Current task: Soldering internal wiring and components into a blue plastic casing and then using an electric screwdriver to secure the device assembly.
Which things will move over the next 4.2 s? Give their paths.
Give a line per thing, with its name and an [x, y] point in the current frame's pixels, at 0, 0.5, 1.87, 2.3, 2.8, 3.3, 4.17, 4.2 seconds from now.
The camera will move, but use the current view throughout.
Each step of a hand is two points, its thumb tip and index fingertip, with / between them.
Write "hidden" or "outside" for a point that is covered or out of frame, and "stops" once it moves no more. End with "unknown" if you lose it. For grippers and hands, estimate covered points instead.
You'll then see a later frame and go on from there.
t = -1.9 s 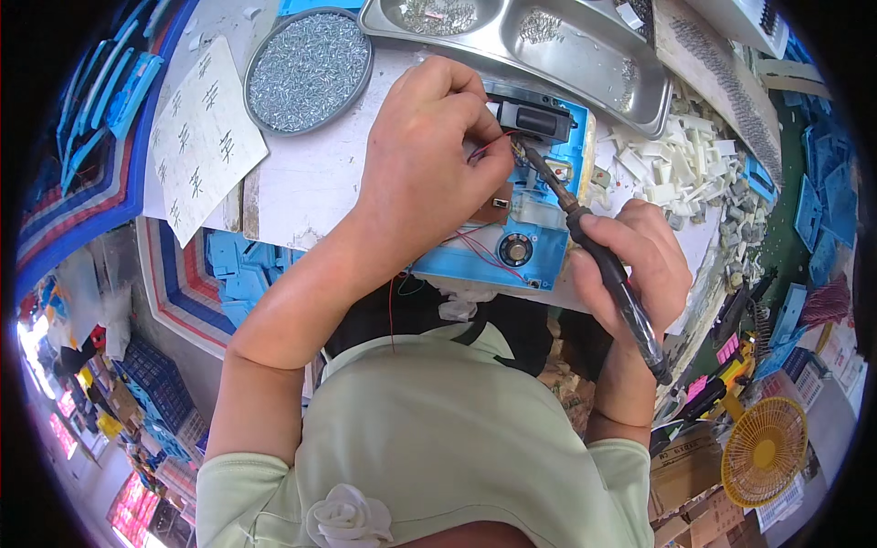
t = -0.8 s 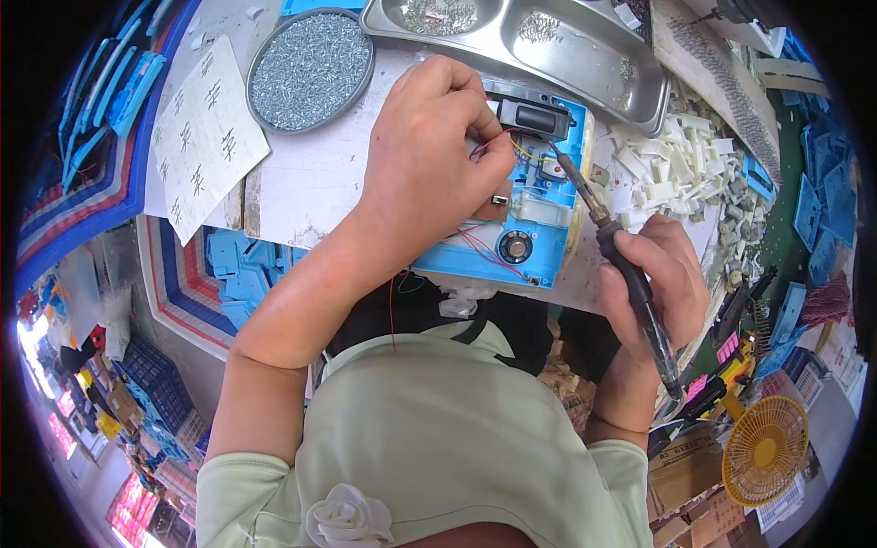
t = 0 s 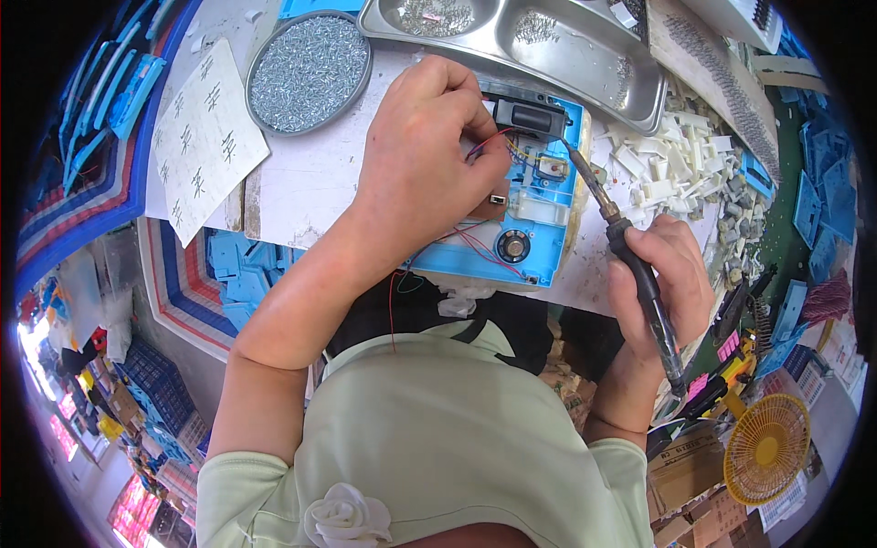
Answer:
black soldering iron: [634, 260] [676, 274] [617, 286] [613, 282] [622, 285] [655, 287] [618, 283] [618, 283]
left hand: [487, 140]/[476, 129] [528, 204]/[542, 195] [491, 224]/[504, 216] [496, 230]/[505, 217] [496, 227]/[499, 214] [504, 215]/[517, 208] [492, 226]/[502, 221] [491, 225]/[501, 221]
right hand: [606, 256]/[635, 229] [640, 269]/[671, 246] [605, 298]/[607, 264] [599, 295]/[603, 262] [617, 301]/[619, 265] [651, 305]/[660, 264] [605, 300]/[608, 265] [605, 300]/[607, 264]

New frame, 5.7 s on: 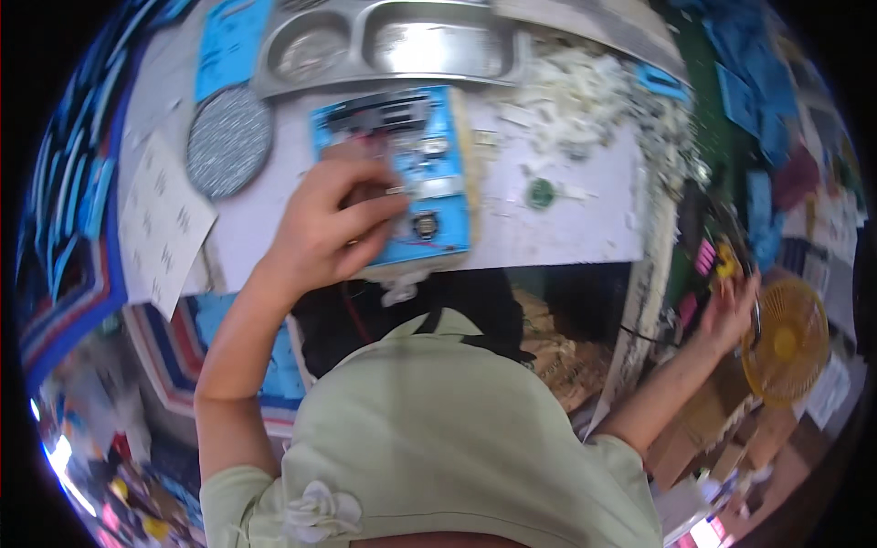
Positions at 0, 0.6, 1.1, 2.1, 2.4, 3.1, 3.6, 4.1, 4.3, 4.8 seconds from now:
black soldering iron: [748, 281] [734, 233] stops
blue plastic back cover: hidden hidden hidden hidden hidden hidden [714, 76] [448, 48] [355, 81] [379, 172]
left hand: [376, 223]/[398, 203] [391, 181]/[398, 167] [403, 181]/[410, 160] [402, 162]/[401, 140] [384, 146]/[373, 124] [392, 168]/[408, 136] [390, 178]/[408, 146] [414, 115]/[437, 111] [327, 122]/[337, 84] [357, 203]/[328, 131]
right hand: [748, 278]/[746, 265] [629, 232]/[636, 210] [449, 148]/[472, 146] [458, 151]/[476, 144] [443, 152]/[465, 140] [559, 74]/[572, 53] [713, 90]/[721, 90] [498, 186]/[572, 62] [518, 98]/[546, 29] [465, 212]/[465, 157]

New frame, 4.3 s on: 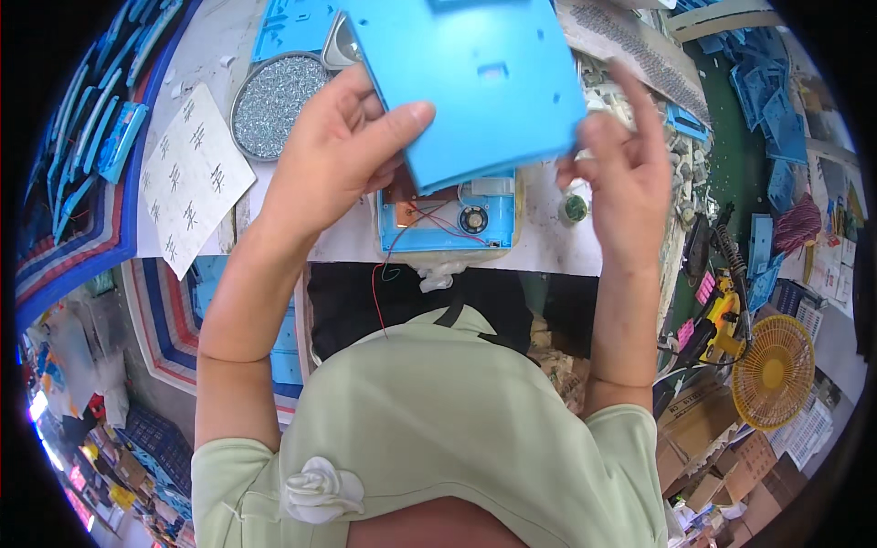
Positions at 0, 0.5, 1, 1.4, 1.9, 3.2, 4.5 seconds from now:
blue plastic back cover: [473, 75] [452, 162] [445, 171] [437, 165] stops
left hand: [424, 104]/[424, 74] [412, 189]/[397, 116] [402, 209]/[382, 161] [278, 130]/[274, 124] [274, 112]/[271, 114] [285, 107]/[272, 112] [475, 223]/[490, 203]
right hand: [587, 124]/[611, 69] [507, 216]/[515, 166] [505, 228]/[490, 172] [494, 180]/[493, 160] [311, 84]/[318, 77] [331, 84]/[342, 80] [519, 166]/[520, 138]

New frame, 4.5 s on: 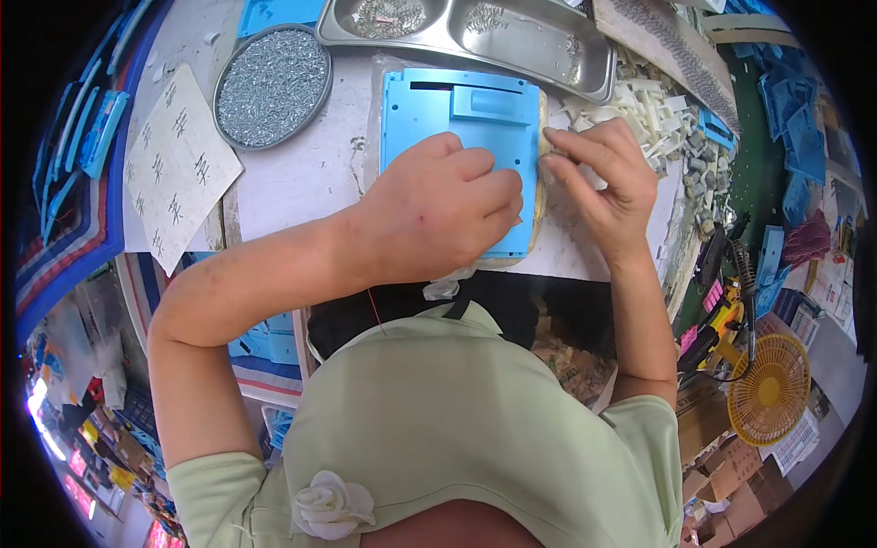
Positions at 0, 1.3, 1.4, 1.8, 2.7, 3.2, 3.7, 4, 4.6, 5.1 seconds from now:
grey electric screwdriver: hidden hidden outside [736, 72] [777, 254] [764, 360] [690, 359] [669, 365] [729, 239] [717, 86]
left hand: [490, 224]/[508, 205] [274, 93]/[268, 87] [271, 82]/[265, 79] [315, 96]/[312, 90] [471, 239]/[485, 238] [424, 211]/[426, 203] [466, 203]/[460, 194] [463, 210]/[463, 195] [461, 214]/[467, 194] [463, 223]/[460, 208]

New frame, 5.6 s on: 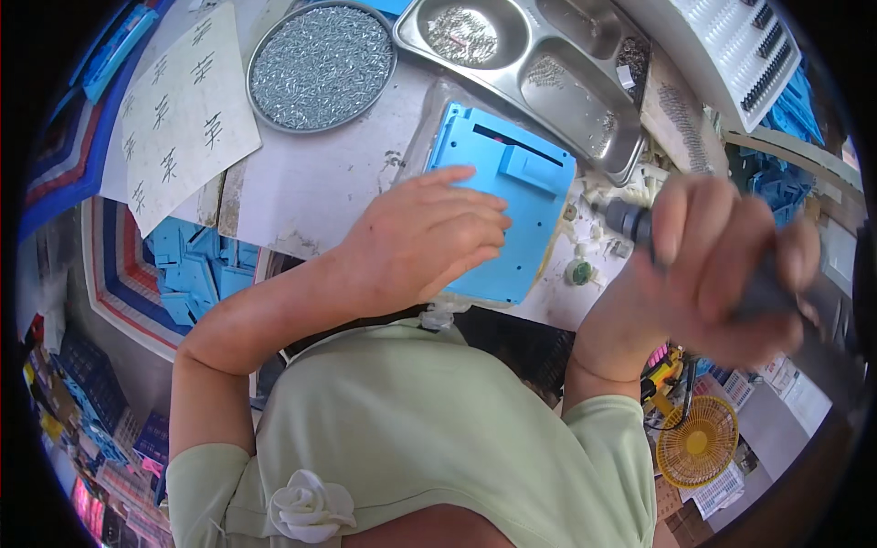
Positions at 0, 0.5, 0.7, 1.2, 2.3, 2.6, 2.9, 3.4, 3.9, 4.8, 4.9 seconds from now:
blue casing with speaker and wiring: [510, 219] [510, 219] [510, 219] [510, 219] [510, 219] [510, 219] [510, 219] [510, 219] [510, 219] [494, 212] [493, 210]
grey electric screwdriver: [747, 290] [688, 300] [670, 258] [654, 89] [618, 236] [553, 341] [468, 384] [441, 438] [438, 495] [702, 370] [701, 361]
left hand: [484, 259]/[487, 241] [450, 252]/[446, 229] [448, 241]/[442, 219] [391, 169]/[359, 165] [421, 183]/[420, 169] [367, 121]/[355, 101] [328, 80]/[316, 76] [384, 220]/[382, 206] [405, 273]/[409, 241] [481, 242]/[515, 225] [479, 242]/[513, 224]
right hand: [769, 322]/[772, 252] [718, 410]/[699, 283] [731, 372]/[706, 252] [542, 52]/[560, 36] [649, 268]/[557, 129] [539, 384]/[550, 222] [401, 315]/[443, 264] [479, 401]/[498, 296] [505, 489]/[502, 380] [670, 319]/[688, 287] [662, 303]/[680, 271]

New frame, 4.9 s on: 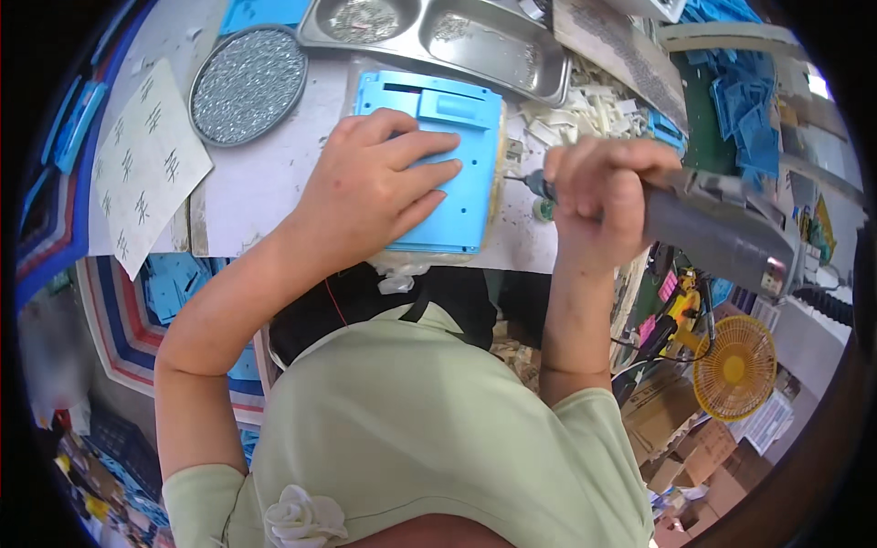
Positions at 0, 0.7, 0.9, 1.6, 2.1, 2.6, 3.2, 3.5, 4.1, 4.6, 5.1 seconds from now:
grey electric screwdriver: [682, 222] [691, 257] [764, 273] [744, 127] [761, 145] hidden hidden hidden hidden hidden hidden
blue casing with brown circuit board: hidden hidden hidden hidden hidden hidden [435, 176] [423, 162] [423, 153] stops
left hand: [425, 196]/[451, 168] [426, 159]/[443, 120] [430, 133]/[430, 87] [169, 291]/[163, 296] unknown
right hand: [615, 180]/[625, 144] [617, 221]/[607, 185] [731, 226]/[717, 164] [695, 93]/[685, 71] [706, 119]/[700, 100] [439, 198]/[420, 153] [486, 143]/[479, 109] [480, 129]/[499, 105] [486, 278]/[494, 266] [398, 247]/[398, 220] [369, 273]/[372, 248]

